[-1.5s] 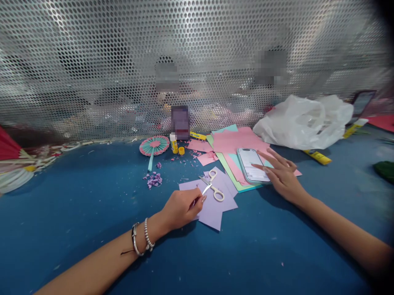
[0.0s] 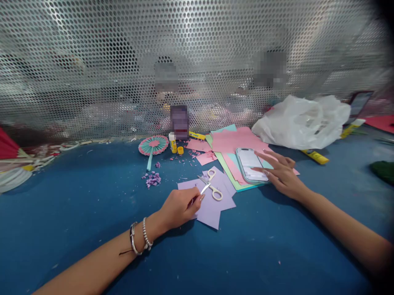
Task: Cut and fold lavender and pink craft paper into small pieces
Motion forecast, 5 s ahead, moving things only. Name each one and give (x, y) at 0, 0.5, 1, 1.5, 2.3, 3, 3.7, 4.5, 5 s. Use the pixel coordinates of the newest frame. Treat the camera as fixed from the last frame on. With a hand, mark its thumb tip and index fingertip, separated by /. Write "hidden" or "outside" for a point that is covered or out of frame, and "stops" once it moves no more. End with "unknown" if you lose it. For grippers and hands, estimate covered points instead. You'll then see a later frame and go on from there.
right hand: (265, 172)/(251, 169) (261, 174)/(247, 168) (259, 176)/(247, 167) (255, 175)/(245, 165) (257, 174)/(245, 164) (270, 170)/(256, 168) stops

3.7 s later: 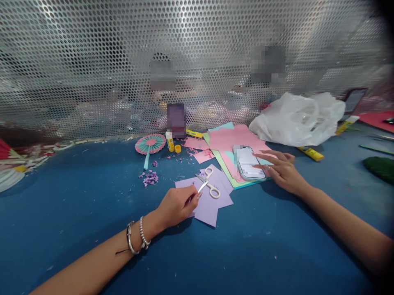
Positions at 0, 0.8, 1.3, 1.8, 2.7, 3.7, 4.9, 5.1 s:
right hand: (267, 167)/(253, 167) (263, 166)/(250, 163) (265, 168)/(252, 167) (269, 168)/(256, 168) (260, 169)/(247, 161) (259, 170)/(246, 164) (265, 167)/(251, 167) (269, 165)/(255, 167)

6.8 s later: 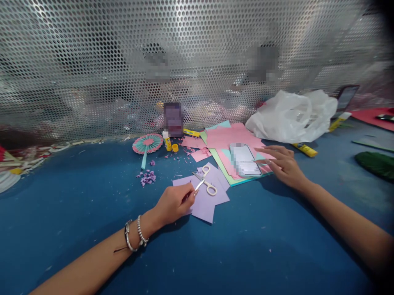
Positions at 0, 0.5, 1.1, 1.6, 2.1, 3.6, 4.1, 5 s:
right hand: (267, 161)/(255, 163) (261, 163)/(249, 162) (251, 164)/(242, 154) (252, 162)/(251, 144) (262, 163)/(248, 161) (252, 164)/(246, 151) (251, 167)/(240, 160) (245, 149)/(235, 146)

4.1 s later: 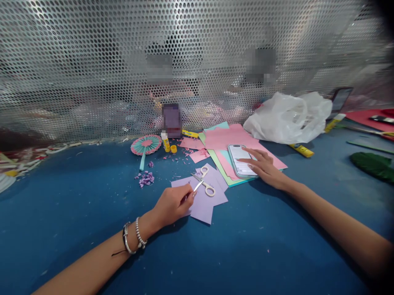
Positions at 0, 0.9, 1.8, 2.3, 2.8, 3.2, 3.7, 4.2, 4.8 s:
right hand: (249, 167)/(238, 161) (243, 150)/(233, 147) (243, 151)/(233, 147) (243, 150)/(233, 147) (242, 151)/(233, 147) (242, 151)/(233, 149) (243, 151)/(233, 149) (243, 150)/(234, 148) (246, 148)/(235, 145)

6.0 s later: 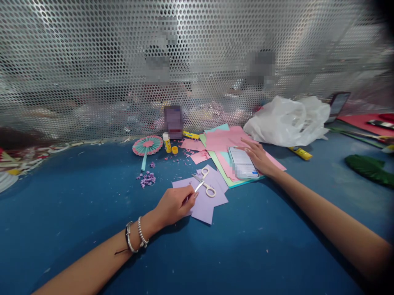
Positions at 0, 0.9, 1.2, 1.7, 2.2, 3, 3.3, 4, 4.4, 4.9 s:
right hand: (246, 150)/(236, 145) (267, 170)/(253, 170) (262, 168)/(249, 167) (252, 171)/(240, 167) (257, 168)/(245, 166) (249, 167)/(237, 162) (260, 165)/(247, 165) (248, 167)/(237, 162) (256, 164)/(243, 161) (256, 166)/(243, 164)

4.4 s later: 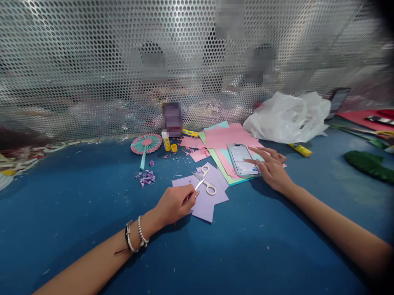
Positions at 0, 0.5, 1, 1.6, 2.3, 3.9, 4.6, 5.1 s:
right hand: (257, 162)/(243, 159) (257, 163)/(243, 161) (250, 163)/(238, 159) (257, 161)/(244, 160) (251, 164)/(239, 159) (263, 153)/(247, 152) (253, 153)/(242, 149) unknown

